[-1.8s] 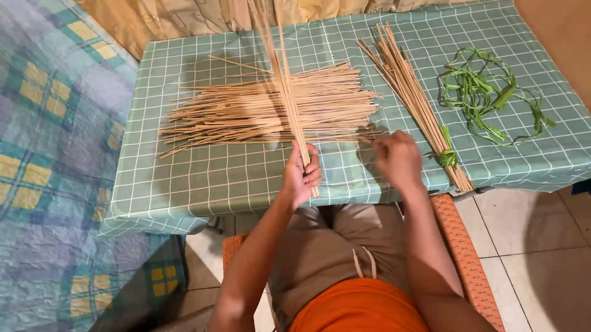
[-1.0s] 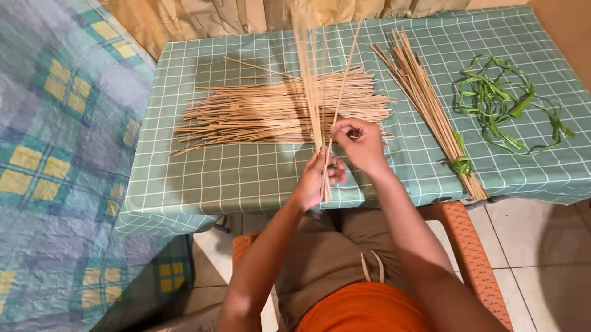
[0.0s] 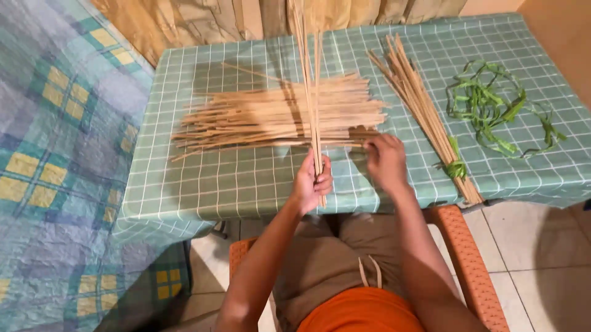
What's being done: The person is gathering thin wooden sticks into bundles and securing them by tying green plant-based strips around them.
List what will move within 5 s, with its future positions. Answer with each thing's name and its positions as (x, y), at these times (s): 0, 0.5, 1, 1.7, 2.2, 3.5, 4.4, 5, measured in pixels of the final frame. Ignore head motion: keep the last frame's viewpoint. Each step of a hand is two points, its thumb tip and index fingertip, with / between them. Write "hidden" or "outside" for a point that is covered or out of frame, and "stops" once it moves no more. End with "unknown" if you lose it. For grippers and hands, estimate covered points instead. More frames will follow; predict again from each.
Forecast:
untied bundle of thin wooden sticks: (311, 103) (313, 101) (313, 100) (298, 94) (301, 98) (302, 101) (299, 103) (293, 103)
thin wooden stick: (288, 144) (304, 151) (327, 119) hidden hidden hidden hidden hidden
thin wooden stick: hidden hidden hidden (343, 141) (343, 141) (351, 116) (352, 124) (352, 124)
left hand: (310, 148)/(328, 164) (311, 148)/(329, 163) (312, 149)/(330, 164) (313, 148)/(335, 156) (323, 152)/(330, 168) (303, 147)/(327, 165) (321, 153)/(322, 168) (311, 149)/(320, 166)
right hand: (366, 146)/(365, 146) (391, 153)/(392, 150) (393, 148)/(389, 153) (326, 176)/(325, 176) (351, 153)/(348, 158) (407, 152)/(400, 148) (325, 173)/(323, 169) (377, 151)/(380, 142)

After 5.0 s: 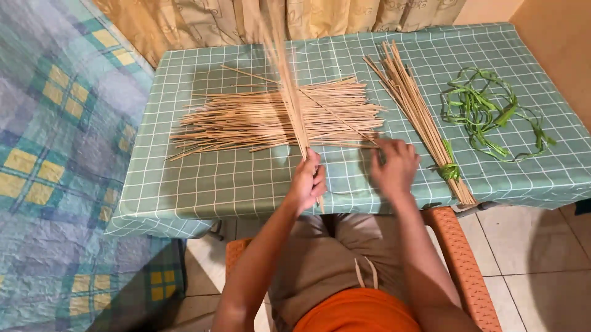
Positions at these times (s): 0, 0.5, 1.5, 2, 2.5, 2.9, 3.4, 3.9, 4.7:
untied bundle of thin wooden sticks: (291, 103) (303, 102) (300, 105) (295, 108) (296, 105) (295, 105) (295, 105) stops
thin wooden stick: (347, 124) (348, 127) (301, 103) hidden hidden hidden hidden hidden hidden
thin wooden stick: hidden hidden hidden hidden (309, 146) (338, 130) (351, 144) (293, 130) (285, 136)
left hand: (308, 149)/(316, 166) (304, 146)/(325, 160) (324, 155)/(323, 169) (316, 150)/(321, 167) (314, 150)/(319, 166) (310, 152)/(318, 164) (317, 155)/(321, 159) (321, 151)/(319, 166) (318, 151)/(323, 178)
right hand: (373, 153)/(376, 143) (384, 154)/(385, 152) (317, 188)/(318, 182) (364, 162)/(355, 145) (370, 159)/(363, 155) (404, 145)/(396, 142) (363, 163)/(362, 156) (326, 184)/(327, 183) (350, 158)/(352, 154)

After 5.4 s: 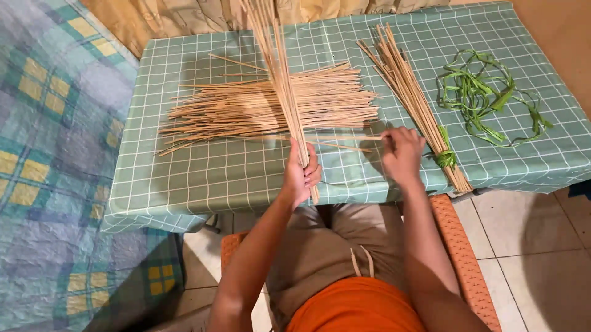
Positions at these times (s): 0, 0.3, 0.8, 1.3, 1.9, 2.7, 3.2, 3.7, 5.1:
untied bundle of thin wooden sticks: (286, 94) (287, 95) (287, 95) (295, 96) (261, 95) (294, 80) (296, 83) (284, 86) (291, 91)
thin wooden stick: (309, 138) (333, 101) (363, 97) hidden hidden hidden hidden hidden hidden
left hand: (290, 137)/(312, 156) (290, 138)/(310, 162) (305, 141)/(316, 154) (316, 142)/(321, 160) (289, 130)/(309, 137) (298, 121)/(324, 137) (297, 132)/(326, 145) (319, 146)/(323, 146) (318, 140)/(321, 159)
right hand: (386, 140)/(382, 138) (400, 138)/(394, 136) (372, 146)/(369, 138) (323, 176)/(322, 174) (324, 207)/(317, 158) (327, 180)/(331, 161) (342, 148)/(340, 138) (369, 151)/(364, 141) (317, 170)/(318, 173)

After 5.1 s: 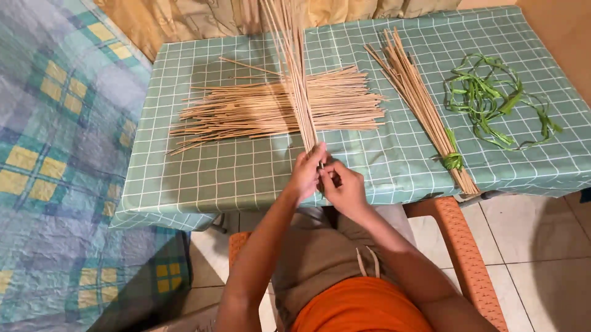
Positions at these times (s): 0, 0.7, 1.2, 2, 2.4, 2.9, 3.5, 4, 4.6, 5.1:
untied bundle of thin wooden sticks: (299, 94) (286, 95) (275, 92) (269, 93) (271, 92) (304, 91) (297, 92) (293, 91) (299, 95) (294, 97)
thin wooden stick: hidden hidden hidden hidden hidden hidden (304, 139) (330, 102) (304, 118) (294, 124)
left hand: (325, 141)/(329, 161) (312, 136)/(318, 161) (307, 137)/(315, 160) (302, 137)/(314, 155) (306, 138)/(313, 157) (294, 137)/(330, 148) (299, 135)/(330, 153) (297, 136)/(327, 153) (315, 142)/(324, 159) (309, 138)/(320, 162)
right hand: (324, 171)/(325, 174) (327, 193)/(323, 177) (330, 204)/(322, 174) (328, 189)/(325, 168) (329, 186)/(326, 173) (343, 161)/(338, 163) (354, 144)/(353, 143) (372, 143)/(370, 135) (320, 174)/(316, 166) (325, 188)/(327, 178)

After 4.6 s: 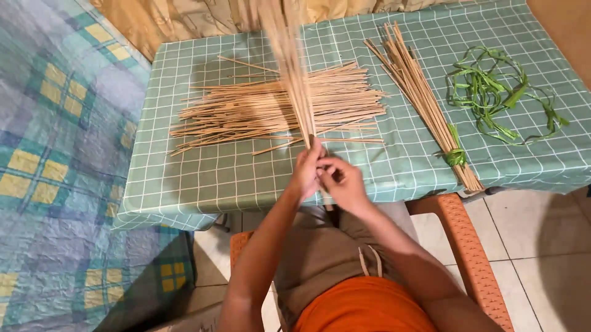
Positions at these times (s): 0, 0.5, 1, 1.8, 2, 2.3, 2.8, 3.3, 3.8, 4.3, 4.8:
thin wooden stick: (303, 115) (293, 122) (293, 119) hidden hidden hidden hidden hidden hidden hidden hidden
thin wooden stick: (319, 139) (319, 139) (319, 139) (319, 139) (319, 139) (315, 144) (317, 139) (334, 111) (329, 104) (281, 100) (285, 105)
left hand: (314, 139)/(324, 157) (309, 136)/(320, 160) (300, 136)/(316, 155) (296, 134)/(316, 153) (296, 134)/(316, 153) (296, 134)/(315, 153) (296, 135)/(315, 153) (297, 136)/(316, 154) (315, 140)/(326, 149) (319, 140)/(327, 159) (311, 136)/(320, 158)
right hand: (321, 172)/(316, 164) (326, 186)/(327, 176) (320, 216)/(318, 183) (356, 149)/(352, 139) (360, 153)/(356, 137) (358, 155)/(356, 151) (367, 146)/(369, 145) (387, 143)/(384, 140) (349, 157)/(343, 150) (324, 171)/(320, 171) (325, 212)/(325, 182)

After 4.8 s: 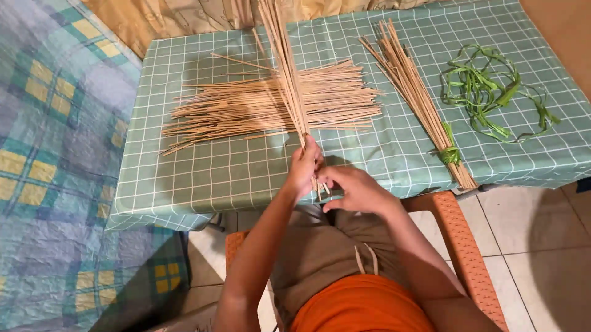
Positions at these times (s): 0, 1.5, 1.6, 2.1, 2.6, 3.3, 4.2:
untied bundle of thin wooden sticks: (292, 92) (291, 90) (292, 95) (291, 114) (288, 99) (306, 72) (292, 83)
flat wooden stick: hidden hidden hidden (380, 141) (368, 87) (292, 93) (308, 122)
left hand: (308, 135)/(317, 157) (318, 143)/(323, 156) (321, 147)/(325, 160) (333, 181)/(335, 192) (318, 166)/(324, 172) (326, 134)/(335, 147) (312, 129)/(322, 141)
right hand: (323, 212)/(322, 182) (343, 129)/(339, 125) (349, 132)/(342, 122) (392, 149)/(379, 140) (385, 151)/(381, 136) (323, 152)/(321, 152) (320, 207)/(317, 150)

